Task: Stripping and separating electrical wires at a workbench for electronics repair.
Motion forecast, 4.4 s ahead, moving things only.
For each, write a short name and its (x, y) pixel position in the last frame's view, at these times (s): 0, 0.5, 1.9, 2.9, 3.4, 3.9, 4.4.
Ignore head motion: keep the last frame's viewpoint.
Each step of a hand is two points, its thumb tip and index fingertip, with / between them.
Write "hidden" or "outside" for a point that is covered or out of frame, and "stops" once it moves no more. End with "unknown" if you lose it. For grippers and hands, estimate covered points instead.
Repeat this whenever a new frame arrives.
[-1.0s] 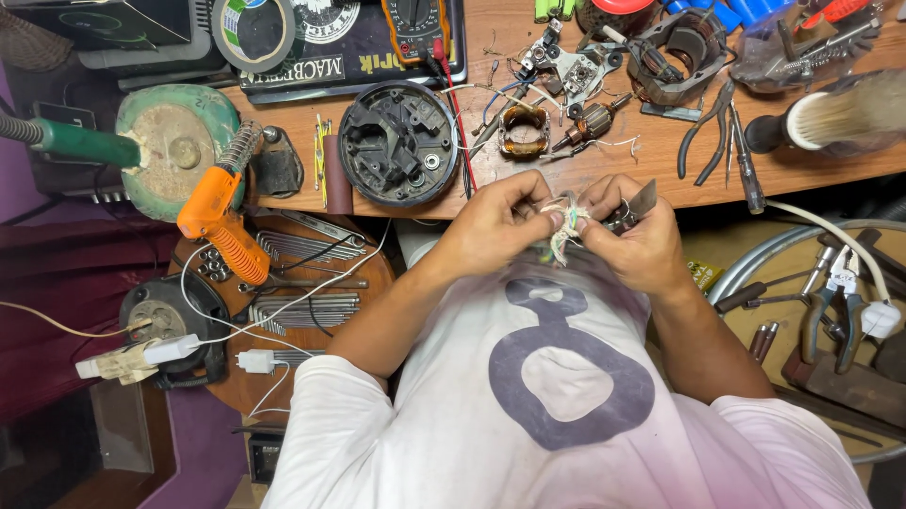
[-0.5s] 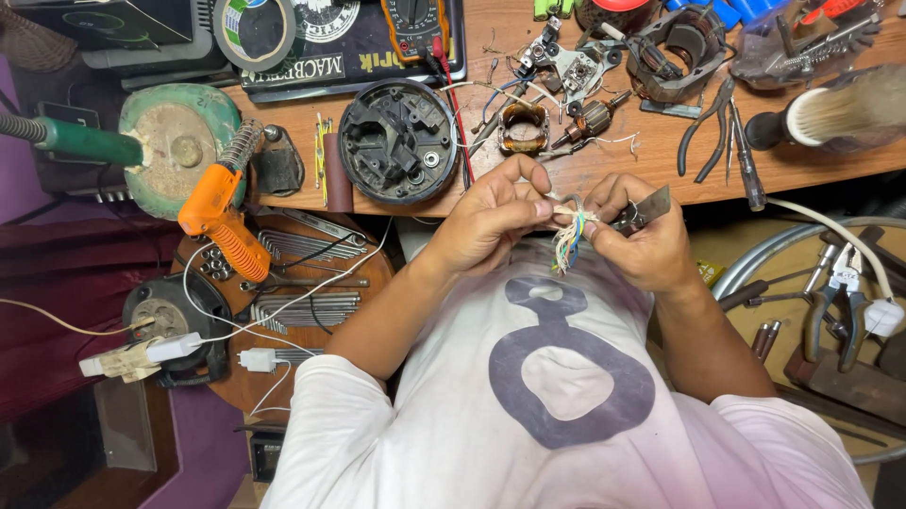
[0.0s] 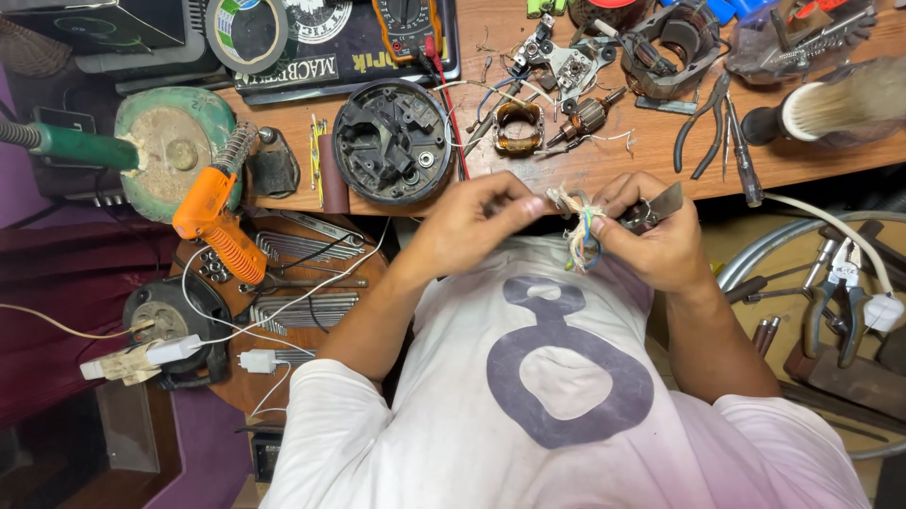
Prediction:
frayed cable with colored wires: (580, 226) (566, 229) (574, 206) (559, 196) (570, 196) (582, 211) (577, 211)
utility knife with dark red handle: (646, 215) (649, 194) (613, 214) (630, 205) (616, 204) (620, 198) (628, 195)
left hand: (540, 206)/(537, 206) (564, 241)/(567, 236) (574, 223)/(569, 207) (545, 195)/(560, 182) (574, 233)/(571, 192) (560, 212)/(568, 221) (563, 228)/(565, 194)
right hand: (591, 219)/(610, 219) (607, 183)/(611, 188) (561, 236)/(585, 224) (594, 222)/(574, 196) (574, 209)/(572, 203) (589, 208)/(595, 217) (585, 214)/(590, 213)

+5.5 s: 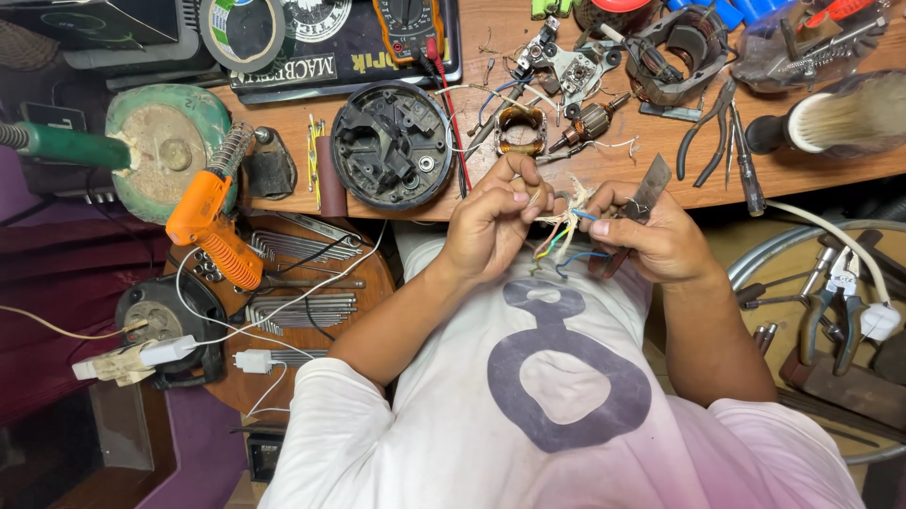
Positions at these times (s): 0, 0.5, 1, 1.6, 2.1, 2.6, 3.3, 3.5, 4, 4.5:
frayed cable with colored wires: (572, 223) (582, 212) (583, 219) (585, 218) (578, 222) (595, 221) (585, 217) (583, 216) (578, 216) (572, 213)
left hand: (523, 200)/(531, 180) (572, 235)/(572, 227) (561, 207)/(553, 190) (573, 233)/(579, 241) (567, 232)/(571, 228) (551, 222)/(567, 225) (567, 221)/(573, 206) (567, 223)/(567, 198) (563, 232)/(560, 220) (551, 203)/(554, 209)
right hand: (593, 227)/(590, 222) (578, 241)/(589, 229) (582, 240)/(598, 227) (584, 216)/(598, 207) (570, 235)/(592, 222) (601, 230)/(614, 217) (583, 231)/(604, 212) (580, 228)/(593, 211) (579, 226)/(591, 215) (588, 223)/(589, 206)

